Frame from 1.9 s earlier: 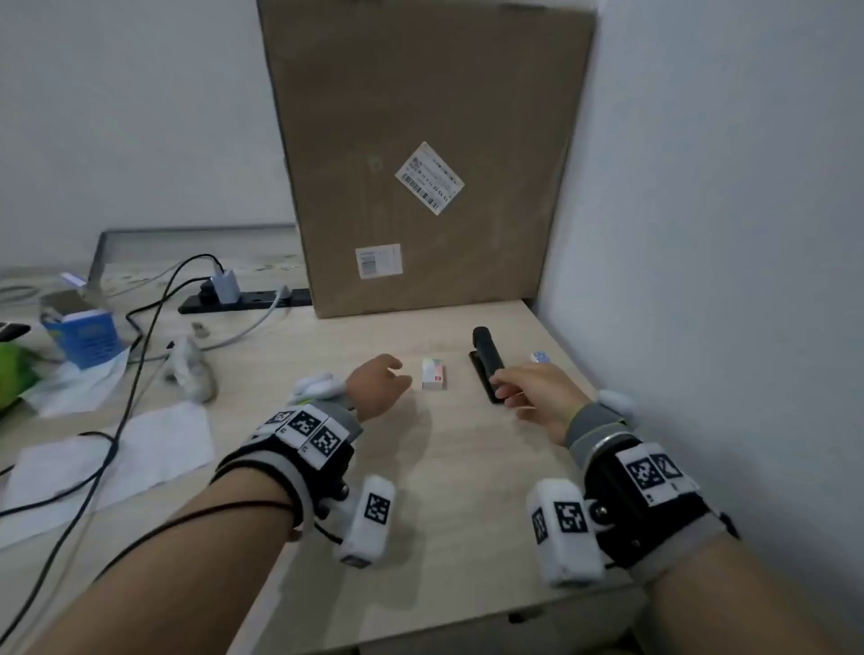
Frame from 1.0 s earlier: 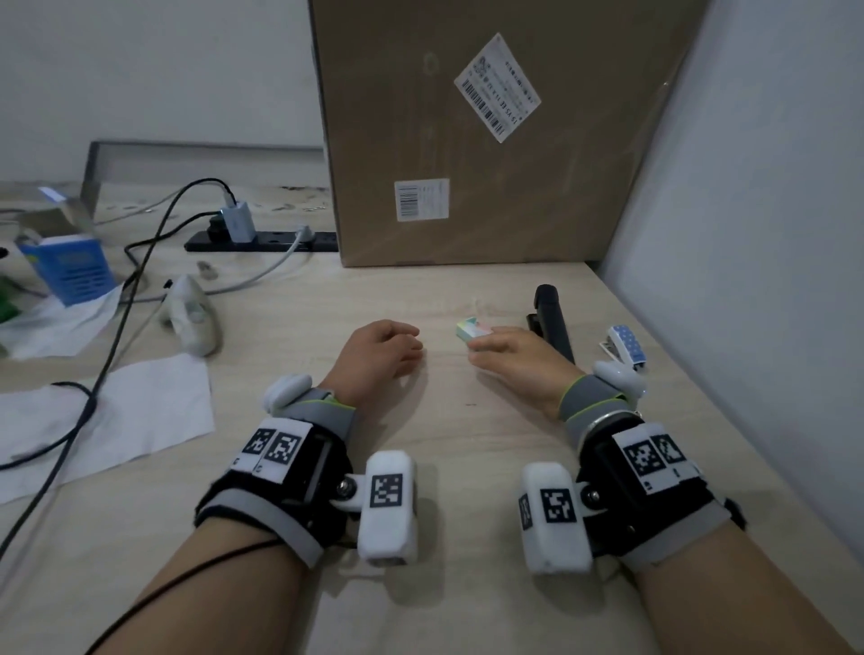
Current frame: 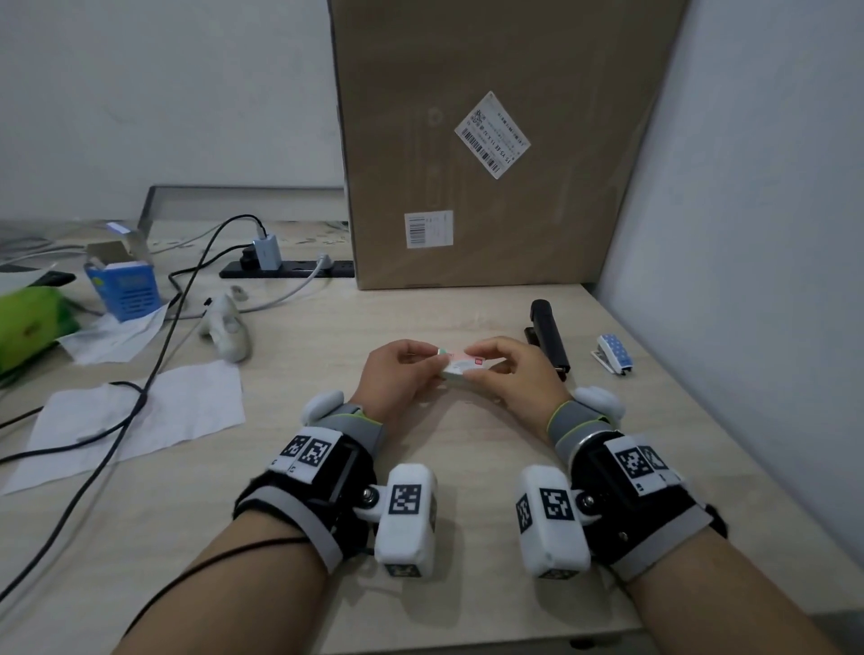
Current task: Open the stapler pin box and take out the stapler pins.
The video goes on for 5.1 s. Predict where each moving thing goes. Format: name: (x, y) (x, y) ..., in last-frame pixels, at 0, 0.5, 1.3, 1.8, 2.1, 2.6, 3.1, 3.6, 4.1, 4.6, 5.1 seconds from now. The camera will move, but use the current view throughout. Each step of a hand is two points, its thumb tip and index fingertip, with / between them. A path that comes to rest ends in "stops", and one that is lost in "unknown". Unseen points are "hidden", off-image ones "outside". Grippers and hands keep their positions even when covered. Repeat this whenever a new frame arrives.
small staple box: (466, 363) (458, 358) (460, 349) (465, 348) (473, 349) (457, 363) (434, 355) (460, 356) (448, 355) (447, 355) (450, 361)
left hand: (448, 356)/(443, 356) (436, 350)/(442, 348) (435, 344)/(445, 342) (436, 352)/(448, 341) (441, 344)/(450, 352) (468, 361)/(469, 350) (447, 351)/(433, 339) (448, 347)/(460, 351) (433, 347)/(425, 354) (426, 346)/(430, 355) (446, 354)/(451, 358)
right hand: (465, 371)/(465, 349) (458, 372)/(460, 349) (470, 361)/(463, 335) (476, 351)/(468, 327) (489, 344)/(477, 326) (474, 345)/(467, 345) (462, 371)/(459, 362) (474, 363)/(467, 348) (476, 365)/(469, 350) (484, 359)/(477, 348) (483, 359)/(476, 349)

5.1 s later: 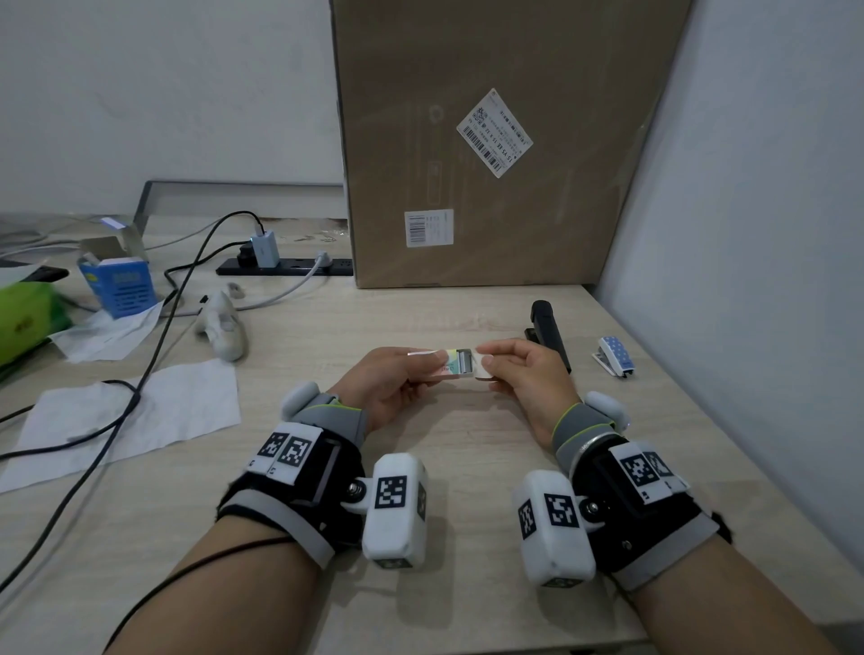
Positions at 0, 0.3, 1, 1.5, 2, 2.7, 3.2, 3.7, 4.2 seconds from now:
small staple box: (450, 362) (452, 363) (447, 366) (444, 362) (441, 360) (444, 358) (447, 359) (449, 362) (435, 345)
left hand: (446, 355)/(451, 359) (446, 354)/(447, 359) (445, 358)/(448, 365) (440, 356)/(445, 363) (438, 352)/(438, 358) (444, 352)/(441, 356) (450, 352)/(444, 351) (454, 354)/(442, 350) (417, 339)/(416, 341)
right hand: (483, 360)/(476, 351) (490, 358)/(483, 348) (474, 357)/(466, 350) (469, 366)/(473, 356) (473, 356)/(486, 357) (470, 357)/(474, 355) (470, 361)/(478, 360) (474, 361)/(476, 365) (505, 359)/(506, 367)

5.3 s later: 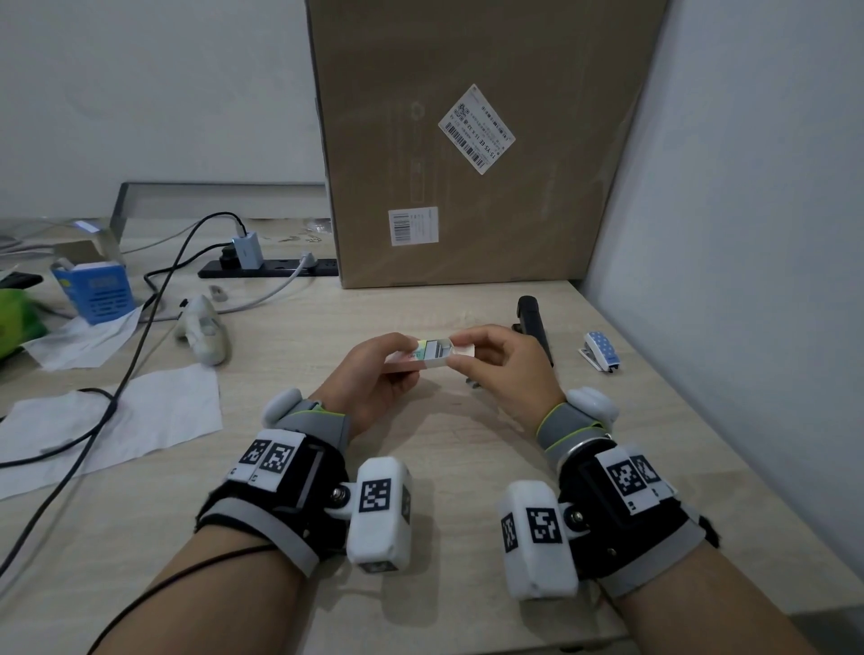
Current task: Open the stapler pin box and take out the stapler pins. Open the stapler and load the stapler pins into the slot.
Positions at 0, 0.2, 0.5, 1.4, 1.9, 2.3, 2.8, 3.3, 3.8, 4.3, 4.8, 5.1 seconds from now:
small staple box: (428, 352) (427, 350) (432, 347) (428, 350) (431, 358) (442, 362) (380, 350) (362, 364) stops
black stapler: (532, 323) (532, 323) (532, 323) (532, 323) (532, 323) (532, 323) (532, 323) (522, 327) (524, 335) (525, 335) (519, 373) (517, 387)
left hand: (417, 342)/(422, 345) (417, 341)/(424, 342) (422, 334)/(434, 338) (426, 341)/(428, 339) (436, 346)/(439, 344) (441, 340)/(443, 348) (381, 358)/(391, 359) (347, 337)/(341, 331) (413, 348)/(421, 341) (490, 401)/(503, 385) (456, 366)/(448, 344) (469, 383)/(470, 367)
right hand: (447, 357)/(450, 341) (450, 351)/(451, 340) (457, 344)/(463, 314) (452, 347)/(444, 328) (457, 357)/(452, 346) (450, 359)/(455, 356) (491, 358)/(483, 352) (533, 331)/(535, 326) (536, 353)/(540, 345) (535, 355)/(538, 342) (564, 372)/(536, 357) (551, 375)/(513, 350)

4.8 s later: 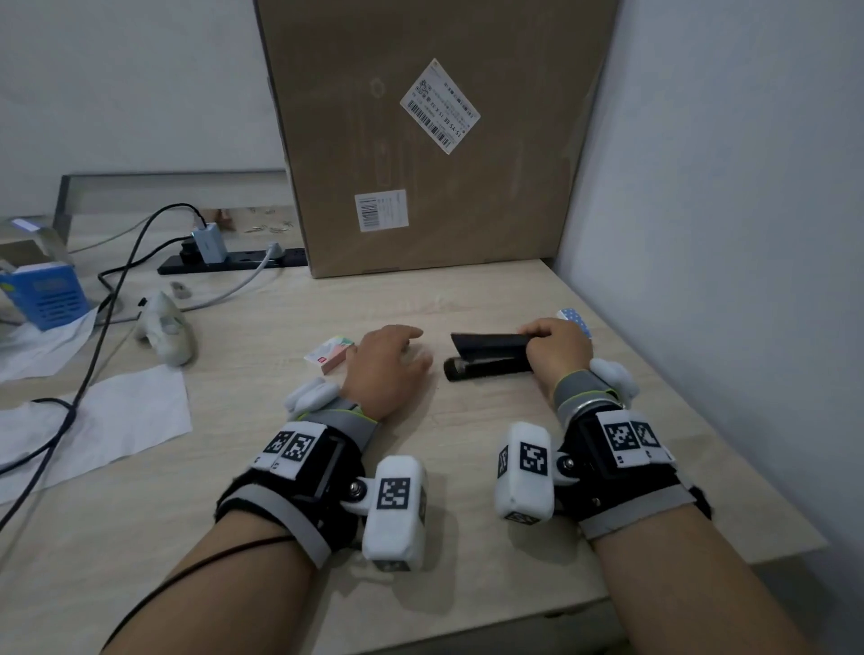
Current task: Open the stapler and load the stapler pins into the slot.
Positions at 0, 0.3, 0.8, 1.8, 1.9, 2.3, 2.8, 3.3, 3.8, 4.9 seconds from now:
black stapler: (491, 354) (490, 367) (467, 357) (473, 364) (475, 365) (506, 357) (505, 360) (498, 361) (479, 368) (479, 368)
strip of staples: hidden hidden hidden hidden hidden hidden hidden hidden (399, 345) (449, 330)
left hand: (431, 350)/(422, 329) (445, 366)/(445, 351) (458, 379)/(448, 339) (456, 376)/(431, 334) (456, 375)/(432, 334) (453, 374)/(434, 335) (446, 371)/(426, 337) (444, 371)/(427, 335) (386, 325)/(378, 324) (448, 329)/(448, 327)
right hand: (538, 349)/(510, 336) (525, 353)/(486, 331) (455, 369)/(447, 345) (458, 313)/(463, 315) (476, 297)/(475, 305) (572, 267)/(544, 282) (604, 309)/(588, 301) (593, 316)/(590, 335) (575, 313)/(556, 297) (471, 317)/(469, 323)

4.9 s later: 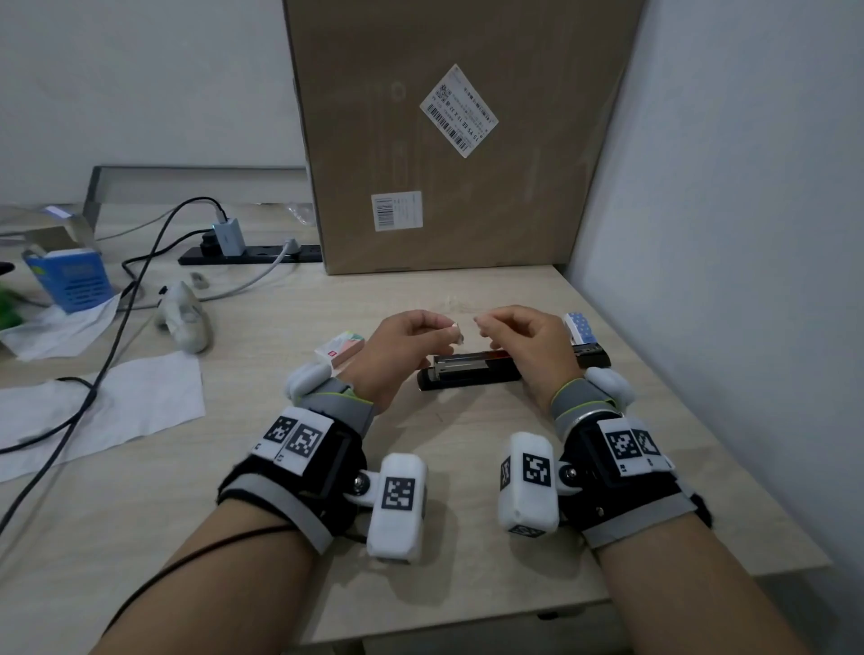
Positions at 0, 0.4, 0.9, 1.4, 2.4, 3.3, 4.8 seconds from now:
black stapler: (491, 367) (491, 367) (491, 367) (468, 373) (465, 373) (467, 374) (496, 358)
strip of staples: (458, 330) (458, 329) (462, 328) (452, 355) (451, 356) (456, 357) hidden
left hand: (457, 328)/(457, 327) (456, 331)/(455, 326) (453, 339)/(443, 323) (446, 368)/(438, 361) (446, 368)/(439, 360) (454, 354)/(449, 355) (429, 364)/(426, 349)
right hand: (480, 318)/(478, 323) (460, 339)/(460, 331) (466, 333)/(464, 329) (466, 354)/(461, 349) (463, 356)/(458, 352) (459, 356)/(458, 353) (570, 349)/(574, 343)

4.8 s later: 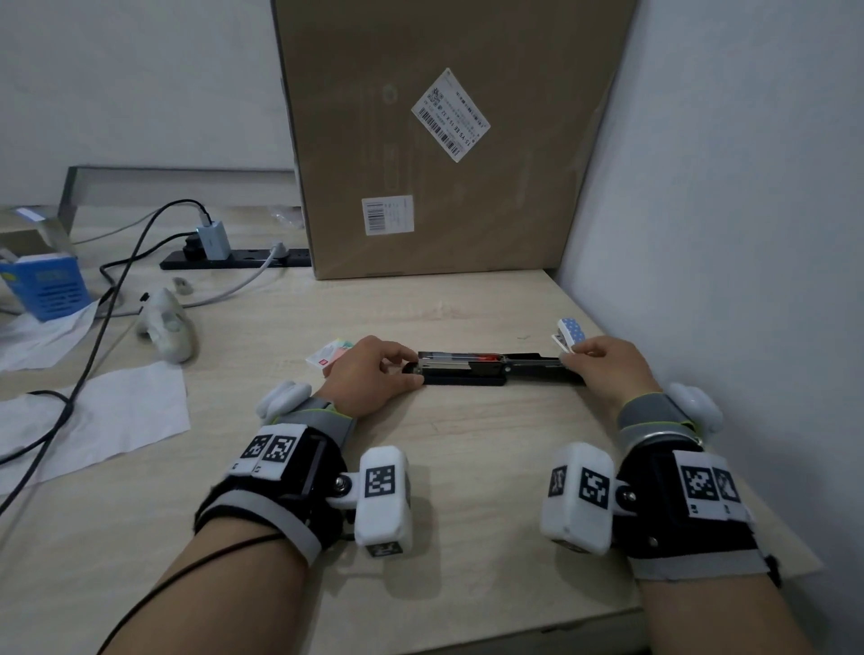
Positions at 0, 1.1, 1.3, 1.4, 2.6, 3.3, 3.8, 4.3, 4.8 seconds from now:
black stapler: (491, 367) (469, 361) (458, 361) (457, 362) (454, 370) (452, 370) (454, 371) (453, 364) (454, 315)
left hand: (423, 373)/(420, 358) (429, 357)/(427, 353) (429, 357)/(426, 354) (430, 356)/(427, 355) (415, 378)/(409, 347) (416, 381)/(409, 353) (431, 337)/(418, 342) (439, 327)/(408, 348) (373, 317)/(382, 327)
right hand: (564, 356)/(568, 350) (453, 332)/(445, 295) (440, 346)/(429, 313) (438, 350)/(428, 321) (439, 365)/(433, 350) (437, 366)/(438, 352) (436, 365)/(445, 357) (447, 374)/(445, 357) (450, 330)/(475, 329)

